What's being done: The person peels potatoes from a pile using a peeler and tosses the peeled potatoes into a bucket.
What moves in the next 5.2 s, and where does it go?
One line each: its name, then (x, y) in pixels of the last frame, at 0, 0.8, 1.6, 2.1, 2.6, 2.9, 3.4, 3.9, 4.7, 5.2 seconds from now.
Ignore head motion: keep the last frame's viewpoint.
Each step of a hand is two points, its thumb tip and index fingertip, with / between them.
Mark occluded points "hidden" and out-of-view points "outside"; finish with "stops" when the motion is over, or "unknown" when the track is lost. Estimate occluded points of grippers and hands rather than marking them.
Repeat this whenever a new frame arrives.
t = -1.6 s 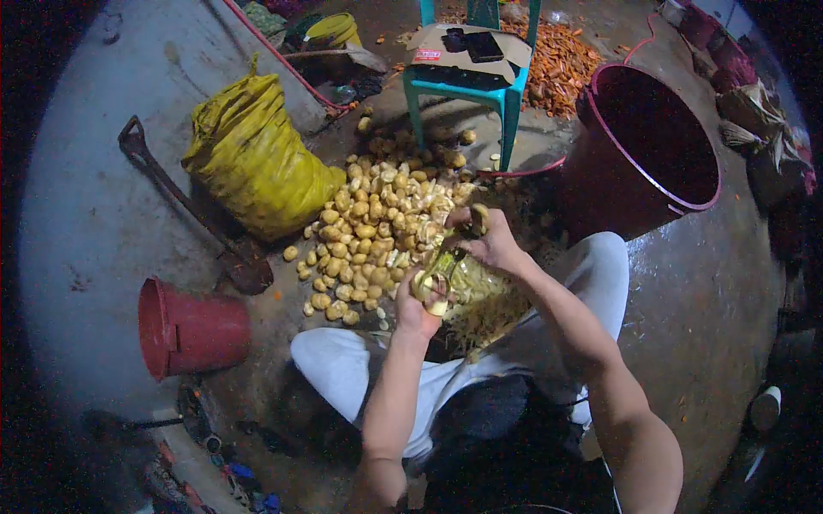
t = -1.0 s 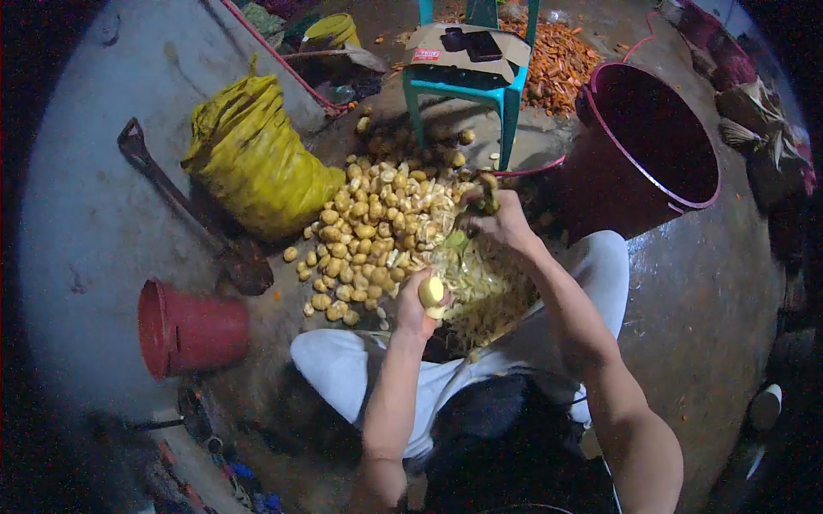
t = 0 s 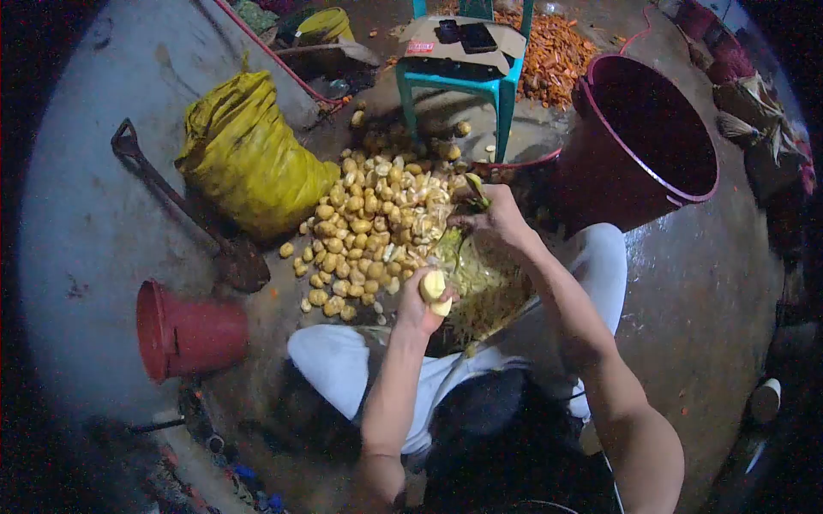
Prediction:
pair of small peeled potatoes: (436, 292) (409, 280) (412, 286) (401, 267) (414, 268) (415, 265) (485, 241) (635, 134) hidden hidden
large potato: hidden hidden hidden hidden hidden hidden hidden hidden (341, 287) (332, 262)
green peeler with grater: (446, 245) (455, 260) (442, 283) (450, 273) (461, 276) (467, 276) (511, 287) (501, 280) (481, 309) (494, 313)
small knife with yellow-green handle: (476, 190) (455, 224) (439, 249) (442, 237) (442, 237) (447, 236) hidden hidden hidden hidden
left hand: (422, 264)/(435, 273) (384, 260)/(407, 263) (387, 264)/(409, 274) (375, 254)/(399, 246) (407, 257)/(407, 245) (412, 260)/(404, 239) (482, 234)/(487, 225) (502, 129)/(513, 128) (354, 280)/(352, 283) (340, 264)/(326, 258)
right hand: (448, 223)/(450, 202) (454, 247)/(457, 230) (443, 268)/(444, 256) (456, 253)/(459, 241) (465, 252)/(470, 244) (473, 250)/(473, 241) (507, 259)/(507, 256) (511, 247)/(511, 246) (484, 285)/(485, 270) (500, 290)/(501, 279)

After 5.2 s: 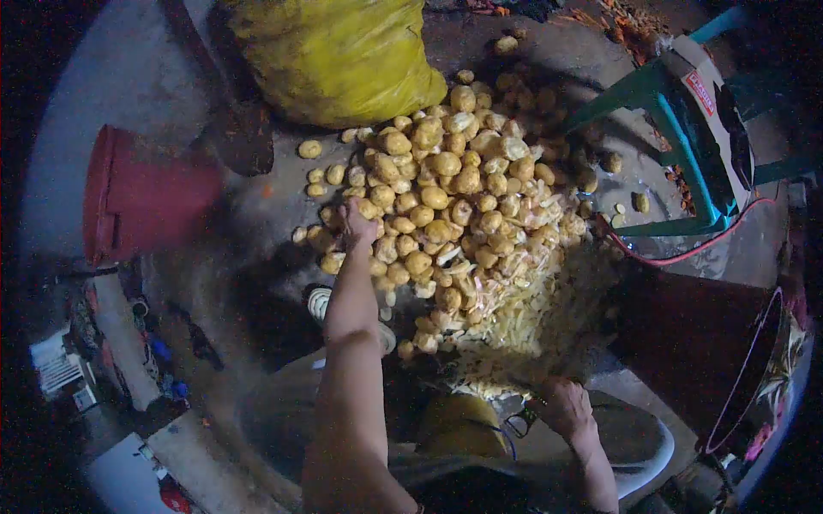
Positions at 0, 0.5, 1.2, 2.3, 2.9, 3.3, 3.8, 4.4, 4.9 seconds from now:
large potato: (364, 209) (401, 237) (578, 440) (551, 475) (541, 486) (546, 511) (549, 508) (555, 513) (554, 513)
green peeler with grater: (521, 419) (519, 421) (556, 455) (546, 439) (551, 469) hidden hidden hidden hidden
small knife with yellow-green handle: hidden hidden (562, 439) (572, 418) (579, 445) (575, 481) (570, 503) (586, 489) (580, 511)
left hand: (375, 218)/(359, 200) (407, 248)/(403, 236) (565, 460)/(578, 423) (537, 493)/(550, 458) (520, 508)/(548, 463) outside/(558, 483) outside/(557, 481) outside/(567, 490) outside/(564, 490)
right hand: (544, 406)/(553, 396) (538, 408)/(547, 395) (587, 444)/(593, 430) (550, 440)/(571, 421) (576, 463)/(580, 443) outside/(553, 475) outside/(563, 493) outside/(571, 477) outside/(566, 500)

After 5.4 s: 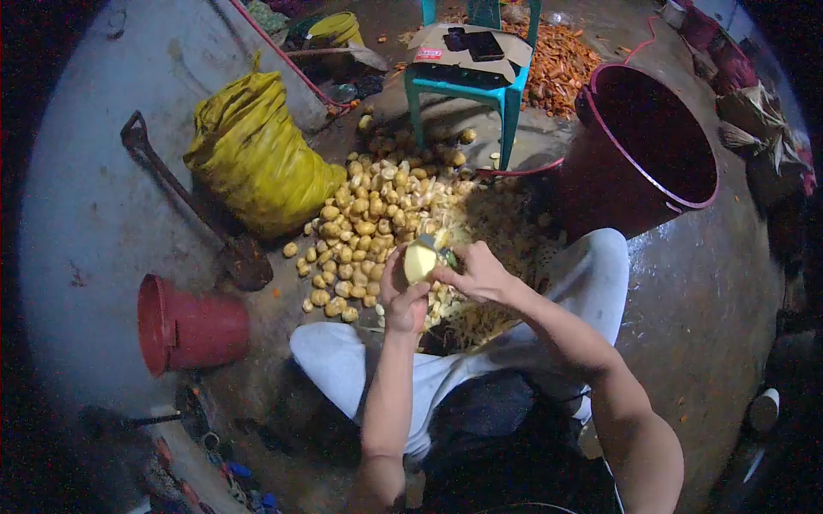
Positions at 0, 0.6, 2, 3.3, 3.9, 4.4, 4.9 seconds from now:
small knife with yellow-green handle: (437, 248) (436, 250) (433, 265) (434, 244) (423, 274) (435, 246) (422, 271)
right hand: (430, 275)/(447, 259) (434, 302)/(453, 266) (430, 300)/(449, 270) (432, 291)/(455, 265) (427, 291)/(461, 268) (433, 301)/(455, 264) (430, 283)/(459, 269)

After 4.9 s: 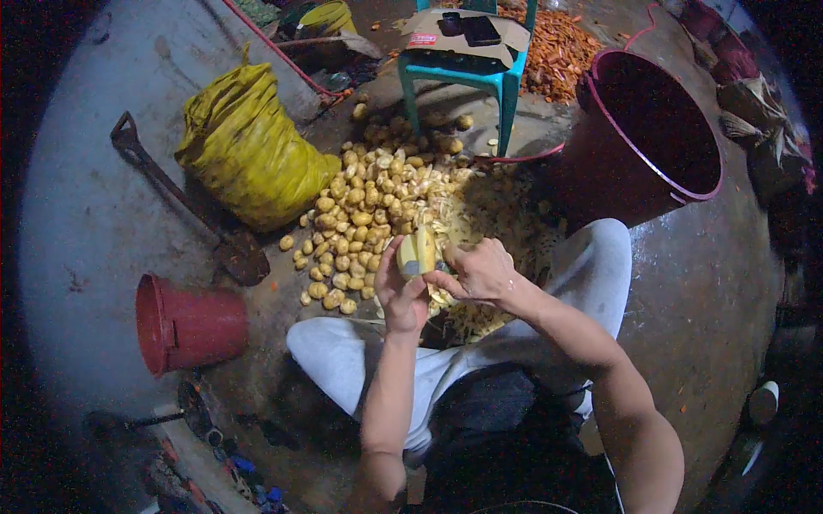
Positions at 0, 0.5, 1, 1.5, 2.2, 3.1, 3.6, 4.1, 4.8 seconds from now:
large potato: (415, 254) (422, 264) (424, 268) (425, 267) (417, 261) (413, 261) (419, 261) (393, 257) (383, 277)
small knife with yellow-green handle: (419, 267) (432, 236) (429, 259) (435, 239) (426, 267) (429, 259) (434, 245) (449, 207) (390, 250)
left hand: (421, 283)/(398, 238) (420, 292)/(411, 239) (425, 302)/(407, 241) (423, 298)/(411, 237) (427, 289)/(400, 240) (421, 292)/(399, 244) (424, 280)/(402, 254) (377, 260)/(387, 245) (354, 266)/(380, 261)
right hand: (427, 279)/(457, 264) (429, 294)/(453, 257) (432, 306)/(452, 268) (434, 300)/(455, 260) (425, 295)/(457, 267) (428, 279)/(454, 263) (433, 273)/(461, 256) (453, 208)/(466, 242) (393, 306)/(414, 261)

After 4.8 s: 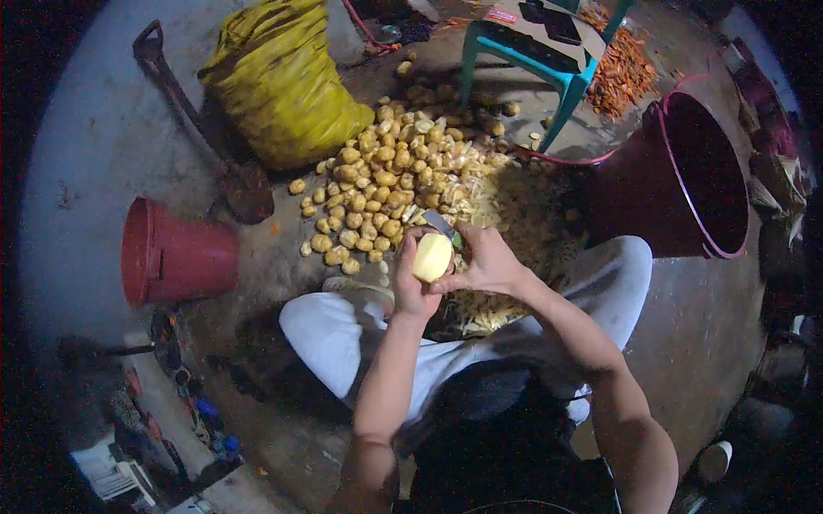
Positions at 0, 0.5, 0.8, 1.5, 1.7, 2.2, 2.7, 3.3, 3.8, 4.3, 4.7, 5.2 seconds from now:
large potato: (432, 256) (449, 259) (457, 261) (465, 237) (470, 239) (442, 232) (382, 245) (379, 232) (364, 235) (403, 233) (482, 249) (491, 261)
green peeler with grater: (470, 246) (470, 246) (470, 246) (470, 246) (470, 246) (470, 246) (470, 246) hidden hidden (512, 216) (509, 224) (508, 237)
small knife with yellow-green handle: (442, 226) (460, 231) (462, 244) (486, 215) (487, 215) (494, 197) (486, 232) (493, 214) (498, 197) (558, 166) (539, 186) (534, 190)
left hand: (403, 236)/(431, 237) (415, 235)/(437, 229) (432, 240)/(450, 231) (448, 246)/(443, 225) (459, 254)/(447, 225) (418, 236)/(434, 218) (365, 244)/(367, 227) (390, 245)/(368, 224) (363, 238)/(355, 223) (403, 241)/(396, 216) (488, 269)/(480, 227) (494, 280)/(490, 240)
right hand: (435, 289)/(462, 244) (451, 295)/(478, 250) (454, 296)/(484, 259) (472, 251)/(492, 239) (471, 259)/(491, 240) (501, 202)/(504, 239) (482, 247)/(491, 246) (464, 253)/(455, 240) (489, 225)/(494, 196) (530, 201)/(530, 184) (514, 237)/(520, 206) (516, 243)/(519, 208)

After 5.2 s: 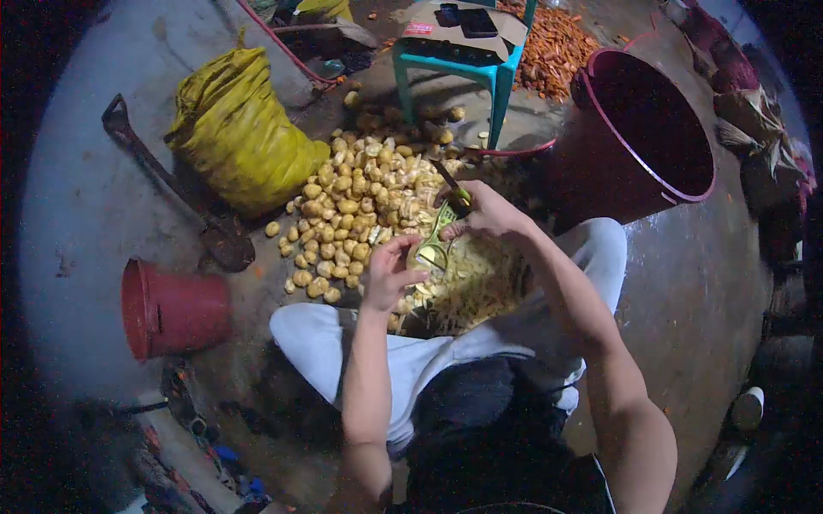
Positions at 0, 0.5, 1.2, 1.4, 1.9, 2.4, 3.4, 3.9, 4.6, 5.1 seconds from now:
large potato: (422, 258) (417, 258) (404, 253) (406, 248) (414, 248) (396, 234) (412, 251) (393, 233) (415, 252) (427, 246)
green peeler with grater: (438, 234) (439, 213) (443, 200) (441, 202) (435, 222) (432, 206) (447, 193) (445, 192) (455, 190) (441, 212)
small knife with yellow-green handle: (451, 184) (462, 174) (467, 158) (465, 165) (453, 171) (459, 164) (474, 160) (481, 151) (482, 146) (467, 159)
left hand: (427, 275)/(420, 240) (416, 278)/(413, 237) (392, 275)/(400, 233) (398, 268)/(397, 232) (410, 266)/(406, 229) (390, 236)/(389, 211) (404, 271)/(405, 234) (385, 246)/(391, 218) (404, 269)/(412, 238) (412, 264)/(415, 234)
right hand: (444, 237)/(443, 204) (444, 220)/(448, 188) (446, 205)/(453, 178) (443, 209)/(452, 180) (438, 225)/(438, 190) (437, 211)/(443, 186) (447, 198)/(453, 167) (451, 189)/(463, 162) (453, 188)/(461, 163) (443, 209)/(447, 175)

